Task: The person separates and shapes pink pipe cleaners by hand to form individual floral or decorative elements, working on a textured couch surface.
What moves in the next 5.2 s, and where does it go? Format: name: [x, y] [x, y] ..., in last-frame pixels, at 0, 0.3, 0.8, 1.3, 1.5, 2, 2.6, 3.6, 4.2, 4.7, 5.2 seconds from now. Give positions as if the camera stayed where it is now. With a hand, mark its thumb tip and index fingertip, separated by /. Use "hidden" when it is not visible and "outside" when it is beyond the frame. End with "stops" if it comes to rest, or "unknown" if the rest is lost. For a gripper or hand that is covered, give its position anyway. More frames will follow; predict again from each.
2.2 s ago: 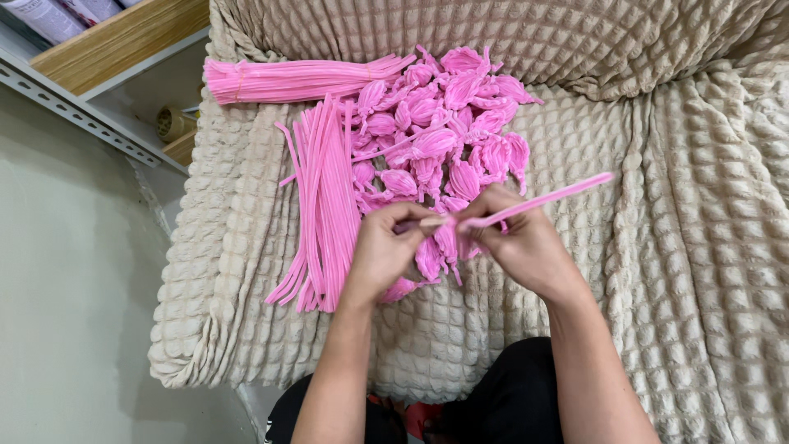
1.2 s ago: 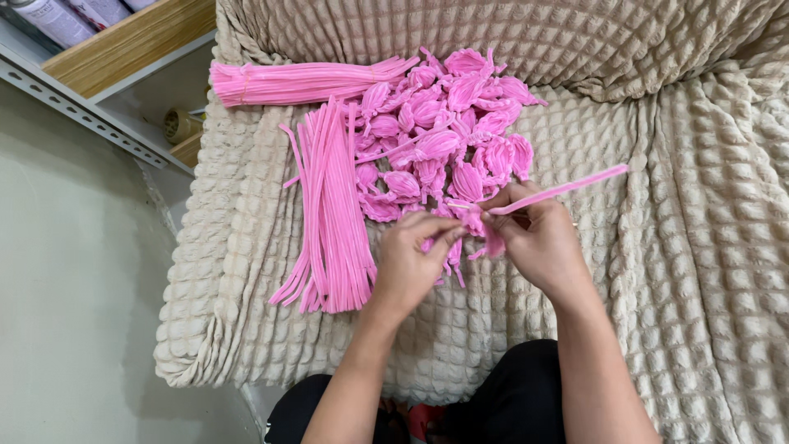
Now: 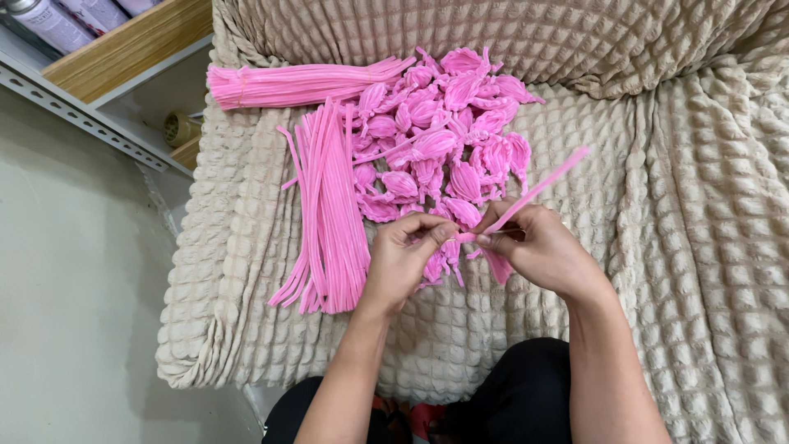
pink pipe cleaner petal piece: [486, 244] [475, 242] [474, 235] [454, 248] [448, 246] [406, 238] [469, 264] [468, 229] [469, 228] [475, 231] [476, 235]
thin wooden skewer: [493, 234] [485, 232] [507, 226] [472, 233] [465, 231] [482, 218] [454, 252] [470, 218] [476, 216] [484, 217] [507, 225]
left hand: [456, 227]/[458, 228] [443, 224]/[447, 225] [455, 237]/[452, 239] [461, 248]/[456, 221] [453, 231]/[450, 221] [405, 216]/[395, 212] [425, 258]/[435, 238] [430, 258]/[438, 259] [453, 257]/[458, 256] [461, 253]/[465, 250] [458, 243]/[458, 240]
right hand: [481, 245]/[478, 245] [469, 244]/[467, 241] [475, 243]/[470, 241] [452, 238]/[437, 236] [454, 237]/[448, 234] [484, 229]/[479, 212] [444, 270]/[447, 247] [452, 229]/[446, 210] [456, 229]/[450, 210] [466, 229]/[459, 216] [468, 238]/[457, 226]

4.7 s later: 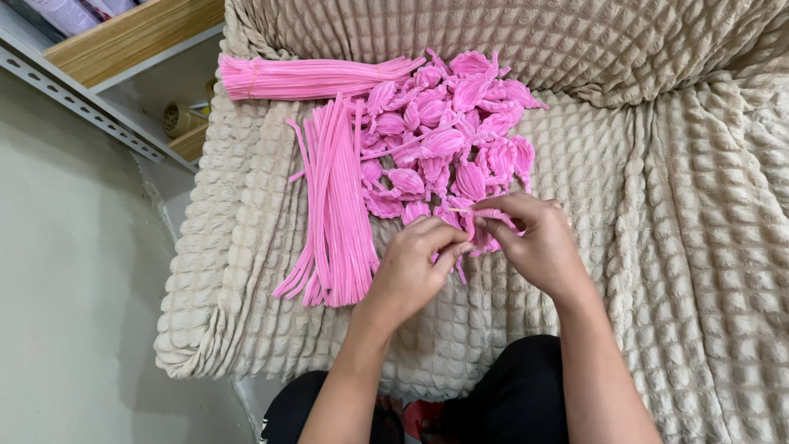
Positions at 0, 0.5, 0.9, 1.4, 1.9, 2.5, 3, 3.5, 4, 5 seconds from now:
pink pipe cleaner petal piece: [482, 227] [482, 231] [491, 222] [490, 228] [494, 242] [493, 241] [495, 247] [465, 234] [426, 227] [425, 213]
thin wooden skewer: [491, 213] [513, 221] [503, 207] [510, 214] [513, 227] [513, 219] [515, 231] [512, 227] [510, 224] [522, 220]
left hand: [468, 248]/[471, 245] [465, 238]/[464, 236] [469, 240]/[474, 237] [468, 237]/[471, 233] [459, 222]/[460, 222] [464, 213]/[467, 218] [462, 225]/[460, 228] [480, 224]/[473, 205] [425, 204]/[417, 199] [421, 214]/[417, 190]
right hand: [473, 224]/[467, 212] [474, 234]/[465, 222] [489, 217]/[481, 200] [487, 222]/[480, 205] [489, 244]/[474, 230] [489, 227]/[478, 213] [491, 242]/[478, 230] [474, 226]/[459, 219] [510, 230]/[514, 219] [430, 236]/[431, 184]

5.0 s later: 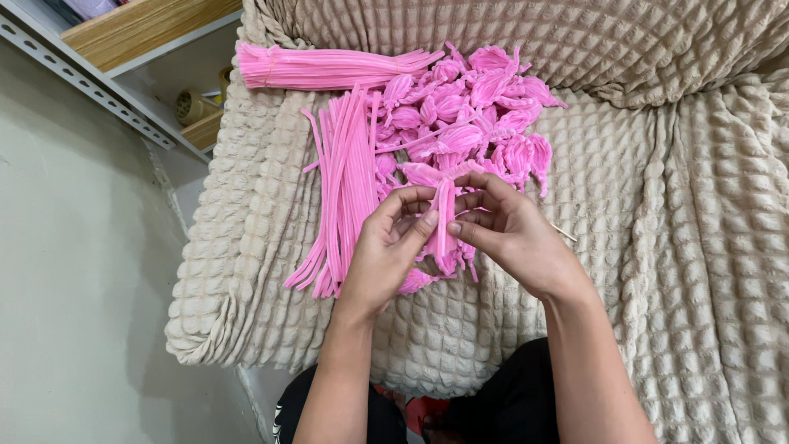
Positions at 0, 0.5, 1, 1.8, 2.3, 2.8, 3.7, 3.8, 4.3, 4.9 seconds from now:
pink pipe cleaner petal piece: [444, 210] [462, 212] [485, 216] [487, 213] [479, 219] [477, 219] [471, 218] [472, 218] [469, 218] [464, 221]
left hand: [441, 210]/[437, 185] [461, 222]/[459, 202] [487, 232]/[479, 218] [465, 215]/[469, 190] [470, 228]/[467, 225] [459, 218]/[464, 215] [477, 225]/[479, 226] [471, 224]/[481, 228] [475, 233]/[472, 230] [483, 241]/[471, 240]
right hand: [447, 233]/[451, 181] [478, 228]/[461, 198] [477, 211]/[470, 207] [496, 203]/[489, 187] [486, 205]/[478, 190] [485, 208]/[480, 215] [480, 225]/[468, 222] [476, 228]/[467, 218] [481, 230]/[467, 203] [475, 216]/[470, 208]

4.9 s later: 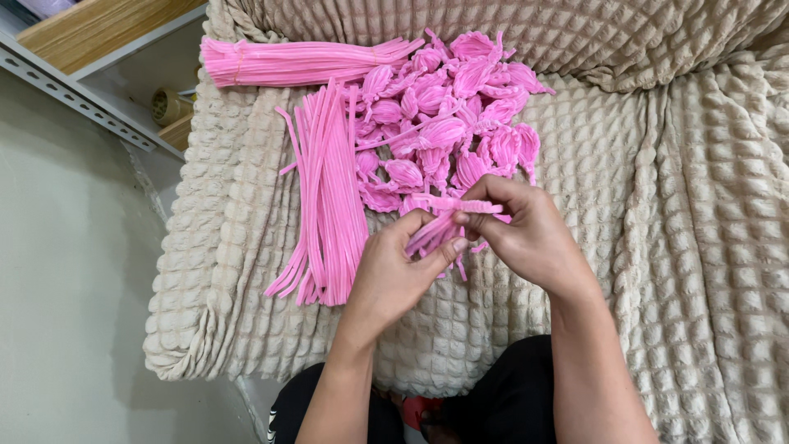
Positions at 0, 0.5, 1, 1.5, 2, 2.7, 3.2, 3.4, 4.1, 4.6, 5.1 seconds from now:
pink pipe cleaner petal piece: [445, 223] [443, 223] [444, 222] [437, 213] [438, 215] [462, 216] [455, 226] [456, 225] [477, 218] [480, 217] [446, 236]
left hand: [465, 244]/[453, 243] [453, 229]/[454, 221] [461, 214]/[456, 217] [440, 208]/[437, 210] [446, 237]/[443, 234] [465, 231]/[466, 234] [452, 217]/[454, 205] [454, 223]/[451, 209] [421, 208]/[432, 238] [418, 208]/[431, 240] [450, 229]/[449, 200]
right hand: [457, 217]/[451, 209] [459, 232]/[445, 205] [462, 225]/[448, 215] [459, 245]/[442, 218] [468, 225]/[452, 218] [461, 211]/[459, 201] [456, 223]/[456, 222] [457, 220]/[458, 218] [485, 206]/[486, 199] [494, 202]/[494, 195] [451, 226]/[441, 206]

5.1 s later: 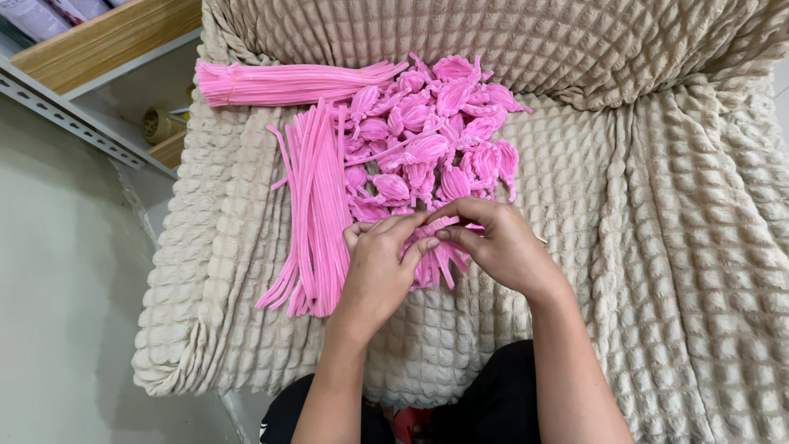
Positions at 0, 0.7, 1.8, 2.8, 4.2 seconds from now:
pink pipe cleaner petal piece: [433, 245] [430, 236] [437, 244] [438, 229] [441, 213]
left hand: [437, 239]/[435, 212] [408, 221]/[414, 221] [449, 231]/[441, 219] [434, 238]/[428, 222] [469, 239]/[463, 251]
right hand: [437, 236]/[428, 217] [459, 213]/[463, 218] [441, 251]/[434, 217] [443, 217]/[447, 224] [440, 205]/[439, 207]

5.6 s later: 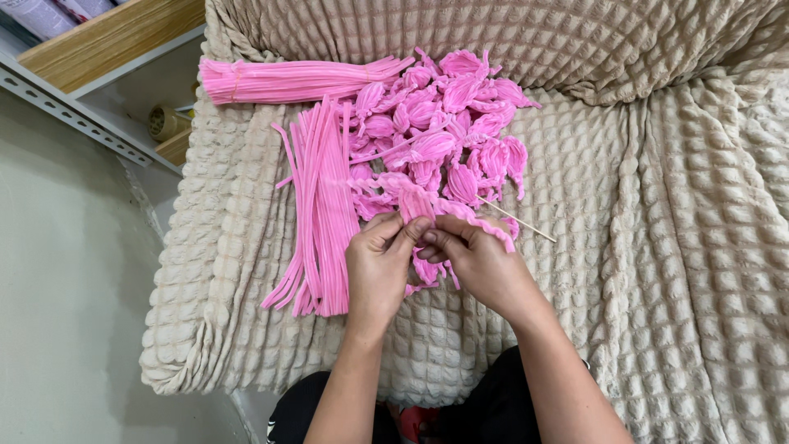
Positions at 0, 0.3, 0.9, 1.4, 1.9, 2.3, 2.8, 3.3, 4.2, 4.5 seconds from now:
pink pipe cleaner petal piece: [417, 206] [425, 205] [428, 199] [430, 199] [431, 193] [428, 197] [423, 202] [408, 201] [406, 194] [390, 191]
left hand: [425, 222]/[428, 229] [417, 225]/[420, 212] [424, 220]/[395, 205] [372, 198]/[367, 157] [427, 224]/[423, 213] [430, 225]/[417, 210] [426, 228]/[422, 219] [431, 224]/[430, 222] [426, 220]/[428, 207] [406, 214]/[409, 209]
right hand: [428, 236]/[421, 234] [434, 227]/[427, 226] [431, 232]/[427, 238] [443, 230]/[439, 240] [443, 224]/[434, 230] [443, 223]/[435, 233] [434, 228]/[433, 246] [434, 240]/[414, 236] [464, 197]/[460, 188] [439, 215]/[427, 197]

